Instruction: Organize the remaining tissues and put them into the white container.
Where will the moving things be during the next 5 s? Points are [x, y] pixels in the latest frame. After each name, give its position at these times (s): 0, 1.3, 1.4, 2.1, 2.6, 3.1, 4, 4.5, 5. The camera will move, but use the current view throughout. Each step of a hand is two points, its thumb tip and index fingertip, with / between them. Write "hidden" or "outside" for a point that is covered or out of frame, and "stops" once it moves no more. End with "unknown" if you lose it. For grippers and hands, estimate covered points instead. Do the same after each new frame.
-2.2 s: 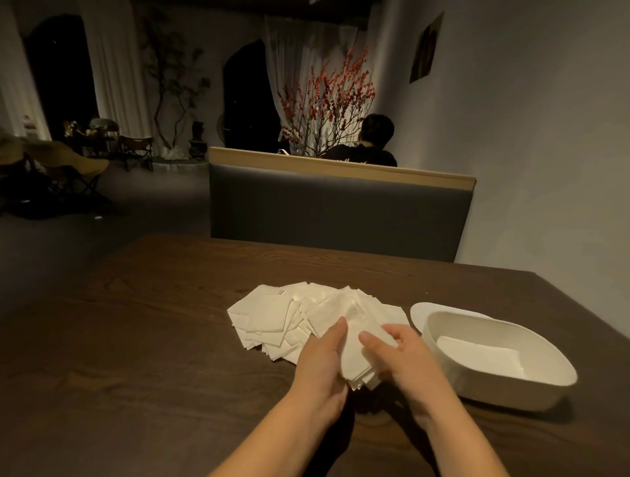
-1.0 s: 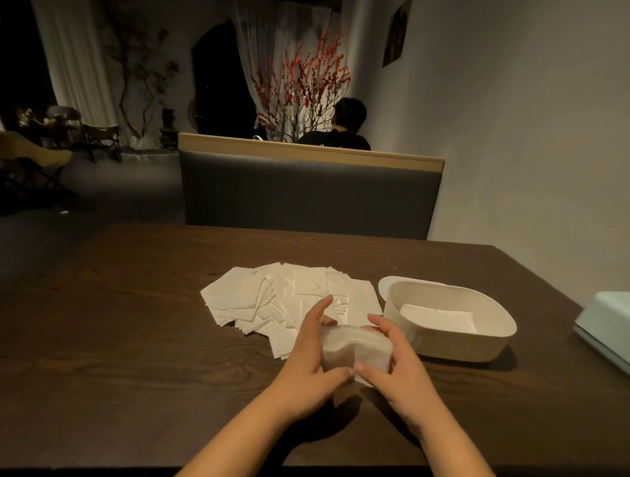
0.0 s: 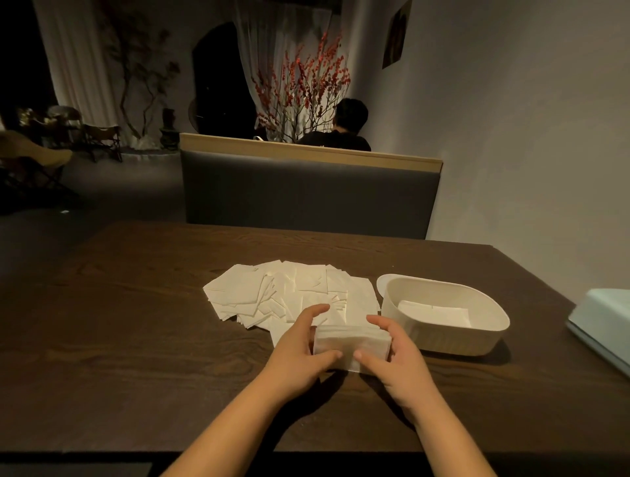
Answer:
stack of white tissues: [351, 347] [438, 289] [428, 298] [419, 310] stops
stack of white tissues: hidden hidden hidden hidden hidden hidden [231, 278] [239, 285] [247, 276]
left hand: [338, 352]/[332, 306] [399, 284]/[403, 266] [407, 294]/[405, 276] [403, 299]/[396, 274] [380, 270]/[376, 253] [280, 270]/[284, 269] [274, 297]/[263, 273] [240, 299]/[259, 280] [235, 265]/[247, 256]
right hand: [354, 348]/[363, 313] [436, 279]/[437, 276] [425, 291]/[427, 289] [426, 297]/[429, 302] [417, 270]/[411, 268] [304, 266]/[299, 263] [303, 288]/[295, 285] stops

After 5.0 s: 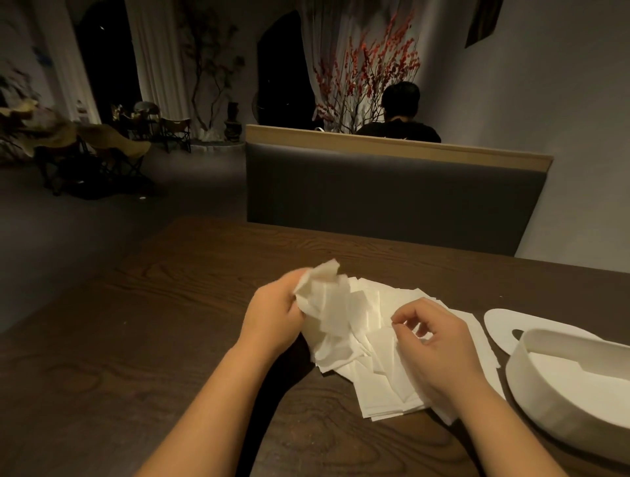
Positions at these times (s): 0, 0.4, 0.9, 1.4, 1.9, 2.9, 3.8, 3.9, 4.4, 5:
stack of white tissues: [325, 305] [332, 284] [363, 301] [410, 312] [404, 311] [387, 323] [386, 318] [391, 316] [385, 306] [390, 312]
left hand: [310, 290]/[326, 279] [322, 283]/[331, 280] [353, 296]/[366, 293] [409, 298]/[406, 291] [392, 311]/[404, 302] [384, 311]/[400, 306] [373, 310]/[387, 302] [377, 311]/[390, 305] [363, 276]/[388, 277] [363, 287]/[377, 284]
right hand: [397, 325]/[391, 326] [391, 310]/[384, 305] [382, 310]/[394, 286] [410, 304]/[407, 290] [420, 288]/[434, 271] [407, 298]/[403, 299] [462, 274]/[470, 260] [448, 282]/[448, 264] [400, 294]/[404, 284] [418, 291]/[421, 283]

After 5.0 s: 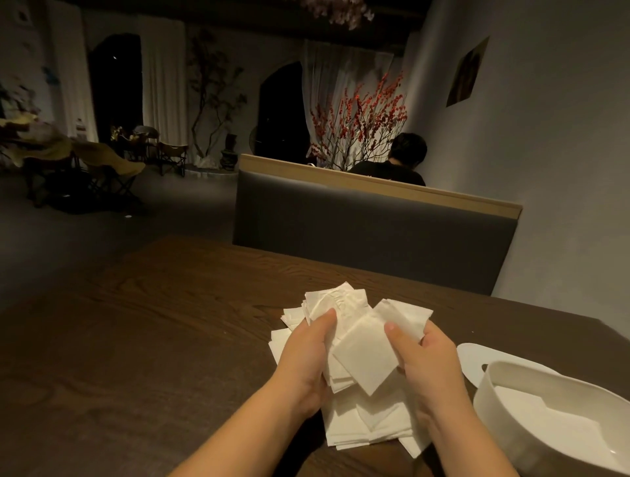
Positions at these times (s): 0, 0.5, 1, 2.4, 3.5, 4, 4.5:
stack of white tissues: [360, 339] [368, 360] [347, 351] [356, 339] [451, 457] outside outside
left hand: [335, 312]/[349, 310] [363, 322]/[370, 331] [334, 314]/[348, 323] [341, 319]/[352, 323] [437, 448]/[425, 372] outside/[451, 393] [430, 465]/[424, 414]
right hand: [388, 319]/[392, 311] [372, 336]/[367, 323] [364, 335]/[388, 363] [384, 331]/[372, 344] outside/[468, 437] [471, 469]/[472, 428] [524, 419]/[528, 427]

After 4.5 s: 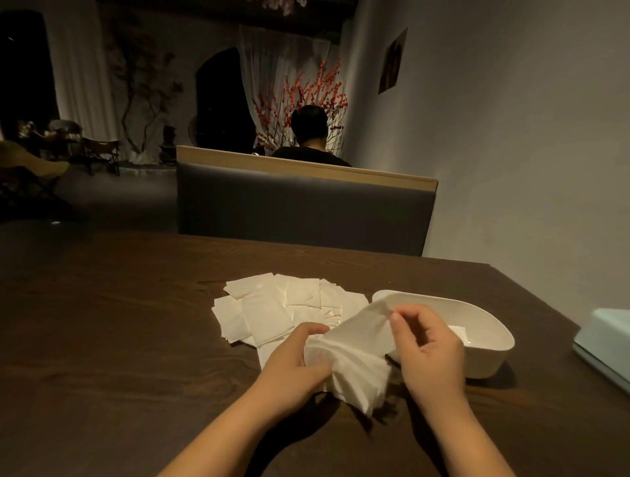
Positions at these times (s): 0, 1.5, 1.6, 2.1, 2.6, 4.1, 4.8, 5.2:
stack of white tissues: [352, 362] [342, 361] [343, 360] [345, 359] [346, 361] [428, 315] [416, 325] [414, 322]
left hand: [337, 362]/[334, 330] [334, 366]/[328, 310] [332, 373]/[331, 307] [321, 360]/[328, 301] [332, 370]/[332, 322] [400, 296]/[391, 282] [399, 302]/[389, 280] [362, 281]/[366, 282]
right hand: [392, 314]/[388, 314] [343, 366]/[355, 330] [345, 366]/[351, 327] [357, 360]/[357, 322] [346, 368]/[357, 326] [425, 313]/[426, 309] [423, 312]/[426, 320] [361, 277]/[360, 277]

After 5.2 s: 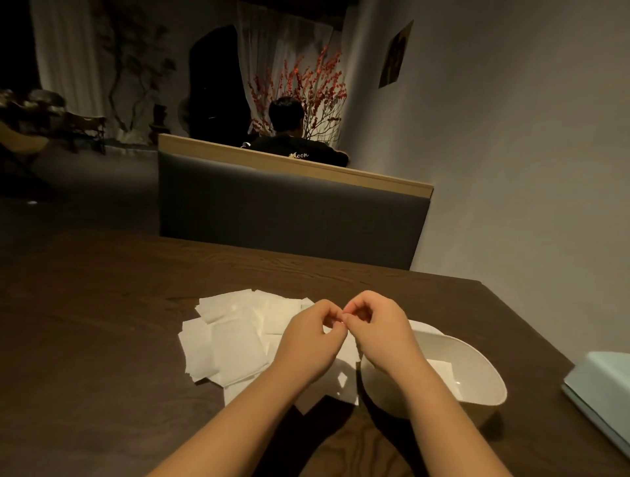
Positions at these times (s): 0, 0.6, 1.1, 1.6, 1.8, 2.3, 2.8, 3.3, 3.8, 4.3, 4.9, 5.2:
stack of white tissues: hidden [240, 349] [239, 354] [240, 327] [225, 306] [178, 304] [175, 303] [172, 300] [158, 297] [226, 374] [251, 351] [249, 320]
left hand: [344, 316]/[349, 318] [222, 320]/[228, 321] [218, 315]/[227, 316] [234, 324]/[238, 312] [224, 314]/[226, 303] [180, 314]/[184, 293] [166, 303]/[172, 287] [161, 300]/[169, 286] [146, 293]/[152, 282] [230, 347]/[244, 346] [229, 338]/[238, 330] [225, 312]/[235, 304]
right hand: [343, 312]/[341, 313] [292, 332]/[286, 327] [266, 374]/[239, 346] [251, 332]/[234, 335] [242, 301]/[232, 294] [208, 369]/[206, 337] [206, 362]/[203, 345] [215, 336]/[208, 335] [238, 293]/[232, 286] [225, 338]/[221, 335] [266, 332]/[272, 333] [260, 298]/[261, 296]

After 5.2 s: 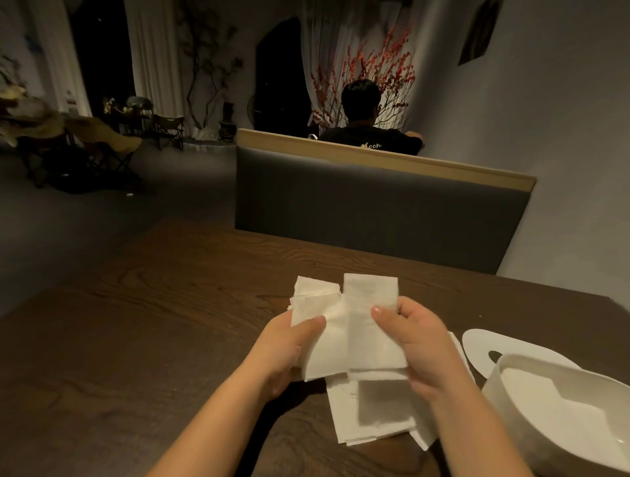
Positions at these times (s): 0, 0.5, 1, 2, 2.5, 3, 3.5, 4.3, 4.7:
stack of white tissues: [350, 330] [344, 347] [352, 340] [353, 335] [428, 402] [468, 463] [468, 463] [458, 468] [398, 425]
left hand: [326, 321]/[334, 311] [316, 314]/[340, 319] [318, 316]/[342, 320] [357, 324]/[374, 316] [418, 398]/[404, 353] [447, 463]/[460, 385] [430, 467]/[456, 386] outside/[446, 435] unknown
right hand: [369, 310]/[368, 307] [346, 332]/[349, 325] [362, 321]/[358, 311] [369, 307]/[372, 301] [450, 400]/[444, 393] [462, 462]/[479, 414] [468, 470]/[474, 418] [485, 466]/[485, 434] [429, 406]/[420, 364]

